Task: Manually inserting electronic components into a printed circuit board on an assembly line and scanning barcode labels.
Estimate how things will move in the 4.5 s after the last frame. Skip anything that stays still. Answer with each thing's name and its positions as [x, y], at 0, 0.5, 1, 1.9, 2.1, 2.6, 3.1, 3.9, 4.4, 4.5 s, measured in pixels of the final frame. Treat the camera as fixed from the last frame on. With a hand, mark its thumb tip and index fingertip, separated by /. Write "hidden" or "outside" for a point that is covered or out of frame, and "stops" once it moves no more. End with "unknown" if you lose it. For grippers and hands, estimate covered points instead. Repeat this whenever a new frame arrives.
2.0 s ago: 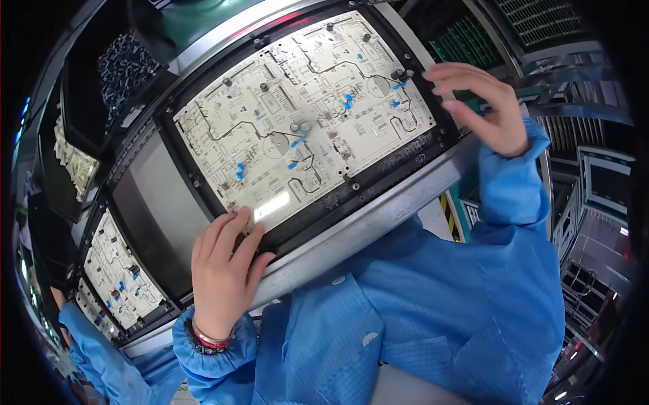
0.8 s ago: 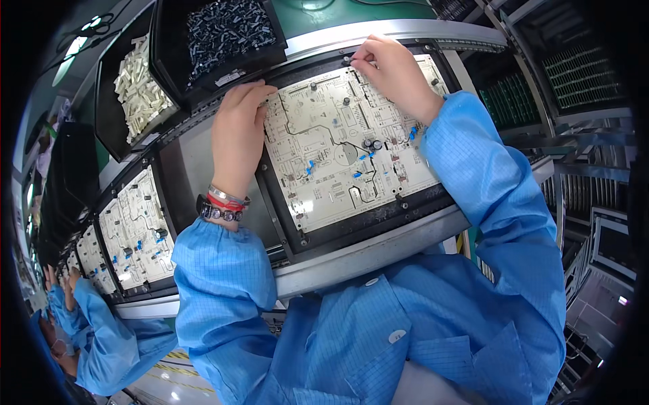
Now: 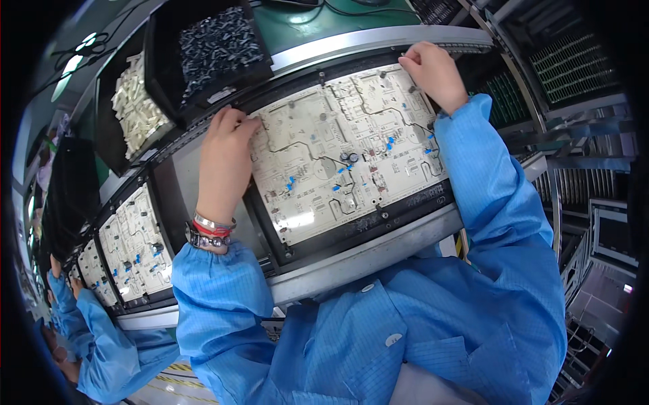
small white connector: hidden hidden hidden hidden [259, 185] [254, 149] [269, 148] hidden hidden hidden
left hand: [240, 144]/[258, 125] [150, 112]/[155, 100] [159, 107]/[161, 99] [266, 167]/[274, 156] [258, 164]/[270, 157] [243, 162]/[255, 136] [266, 159]/[275, 136] [327, 146]/[338, 119] [330, 139]/[344, 118] [329, 139]/[344, 118]
right hand: [404, 59]/[411, 57] [245, 59]/[244, 58] [246, 48]/[254, 49] [326, 202]/[312, 200] [328, 200]/[313, 198] [336, 196]/[322, 192] [324, 137]/[299, 117] [247, 44]/[248, 42] [253, 19]/[250, 20] [253, 20]/[250, 20]

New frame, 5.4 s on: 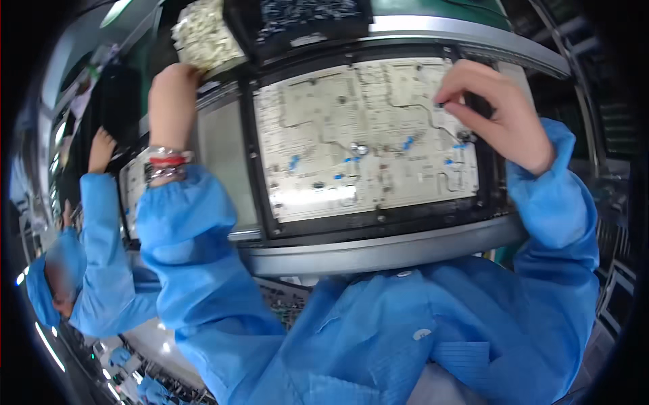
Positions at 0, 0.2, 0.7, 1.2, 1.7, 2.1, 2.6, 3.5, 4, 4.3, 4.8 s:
cream circuit board panel: [363, 137] [363, 137] [363, 137] [363, 137] [363, 137] [363, 137] [363, 137] [363, 137] [344, 142] [306, 157] [306, 157]
black board carrier frame: [363, 143] [363, 143] [363, 143] [363, 143] [363, 143] [363, 143] [363, 143] [363, 143] [344, 146] [304, 155] [304, 155]
black board carrier frame: hidden hidden hidden hidden hidden hidden hidden hidden [317, 306] [317, 306] [320, 333]
small black capacitor: [441, 103] [419, 137] [421, 162] [423, 167] [427, 166] [430, 165] [430, 165] hidden hidden hidden hidden
small white connector: hidden hidden hidden [204, 56] [418, 38] hidden hidden hidden hidden hidden hidden
left hand: [191, 73]/[189, 72] [190, 74]/[189, 70] [210, 75]/[205, 74] [204, 62]/[203, 56] [408, 42]/[418, 28] [450, 122]/[454, 103] [442, 119]/[445, 98] [436, 115]/[447, 103] [268, 181]/[256, 142] [236, 299]/[224, 299] [273, 333]/[255, 336]
right hand: [450, 108]/[441, 100] [431, 140]/[426, 130] [431, 166]/[429, 161] [431, 170]/[430, 166] [433, 174]/[426, 164] [451, 218]/[441, 207] [454, 224]/[449, 213] [459, 196]/[454, 186] [443, 112]/[460, 128] [425, 120]/[440, 124] [468, 150]/[466, 143]

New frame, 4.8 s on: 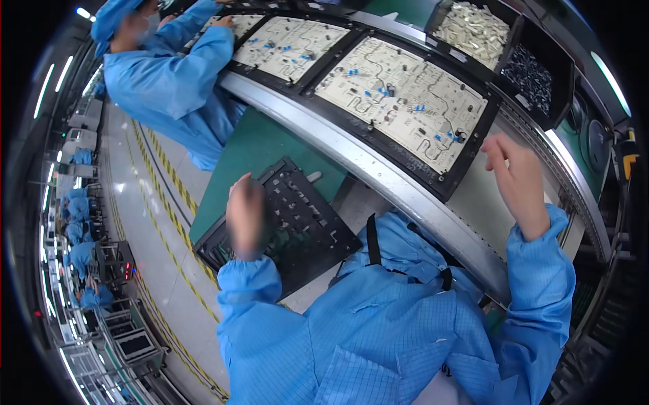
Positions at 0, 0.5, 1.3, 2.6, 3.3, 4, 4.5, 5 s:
black board carrier frame: [279, 231] [391, 219] [530, 231] [541, 239] stops
cream circuit board panel: hidden hidden hidden [417, 399] [455, 399] [589, 208] [588, 219] [523, 268]
left hand: [257, 188]/[247, 175] [348, 193]/[285, 141] [509, 158]/[511, 155] [501, 96]/[494, 92] [516, 151]/[515, 137] [499, 192]/[514, 178] [499, 191]/[515, 178] [504, 181]/[517, 164]
right hand: [488, 142]/[489, 152] [481, 292]/[467, 240] [580, 272]/[569, 265] outside outside [589, 267]/[594, 251] [587, 278]/[591, 262] [586, 286]/[579, 274]

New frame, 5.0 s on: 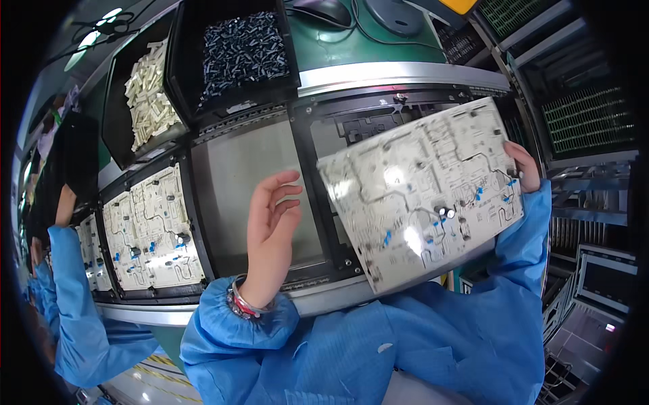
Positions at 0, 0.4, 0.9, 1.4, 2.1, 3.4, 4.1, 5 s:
cream circuit board panel: [426, 192] [421, 168] [409, 167] [397, 175] [387, 180] stops
left hand: [294, 211]/[294, 173] [296, 216]/[296, 174] [340, 246]/[351, 215] [331, 265]/[343, 234] [318, 256]/[328, 233] [283, 139]/[300, 118] [263, 129]/[273, 115] [170, 77]/[172, 67]
right hand: [507, 145]/[488, 140] [499, 131]/[481, 127] [492, 133]/[482, 122] [439, 244]/[429, 220] [486, 217]/[473, 196] [413, 93]/[412, 86] [424, 73]/[416, 59] [263, 45]/[267, 43]

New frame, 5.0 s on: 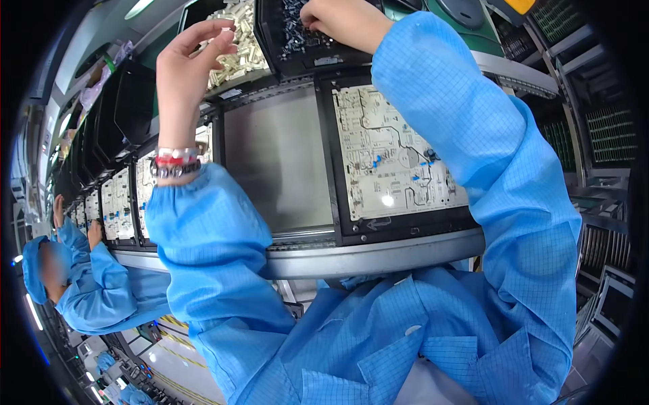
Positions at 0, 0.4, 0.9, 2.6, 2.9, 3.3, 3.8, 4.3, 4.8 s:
small black capacitor: hidden [366, 126] [391, 185] hidden hidden [404, 186] stops
small white connector: [227, 30] [342, 133] [346, 143] hidden hidden hidden hidden hidden hidden
small white connector: hidden hidden hidden hidden hidden hidden hidden [297, 47] [471, 109]
left hand: [229, 37]/[231, 30] [330, 142]/[339, 124] [346, 151]/[354, 136] [405, 134]/[413, 127] [405, 146]/[416, 135] [283, 41]/[281, 38] [238, 74]/[244, 65] [298, 56]/[294, 35] [465, 106]/[468, 99]
right hand: [315, 20]/[319, 20] [380, 130]/[371, 120] [401, 190]/[393, 180] [426, 42]/[399, 30] [380, 34]/[365, 27] [439, 41]/[431, 36] [462, 183]/[461, 175] [457, 184]/[458, 178] [455, 185]/[449, 180]

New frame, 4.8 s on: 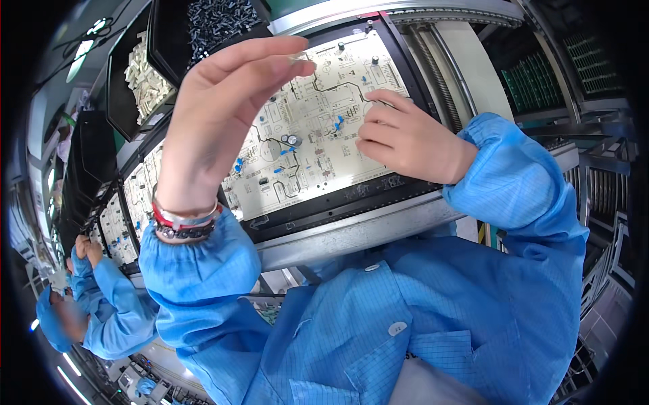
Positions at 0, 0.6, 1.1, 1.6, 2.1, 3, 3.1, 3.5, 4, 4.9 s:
stack of black carrier frames: hidden hidden hidden hidden outside outside outside [266, 403] [278, 354] [273, 344]
left hand: [273, 63]/[296, 45] [385, 89]/[384, 64] [378, 94]/[380, 68] [385, 87]/[382, 83] [273, 382]/[265, 393] outside outside [277, 385]/[256, 400] [310, 331]/[287, 337] [286, 392]/[282, 391]
right hand: [378, 149]/[365, 144] [474, 52]/[463, 42] [486, 66]/[476, 53] [457, 53]/[437, 45] [193, 327]/[197, 330] [177, 341]/[181, 337] [178, 349]/[181, 345] [195, 321]/[194, 316] [239, 324]/[235, 321] [275, 307]/[262, 290]

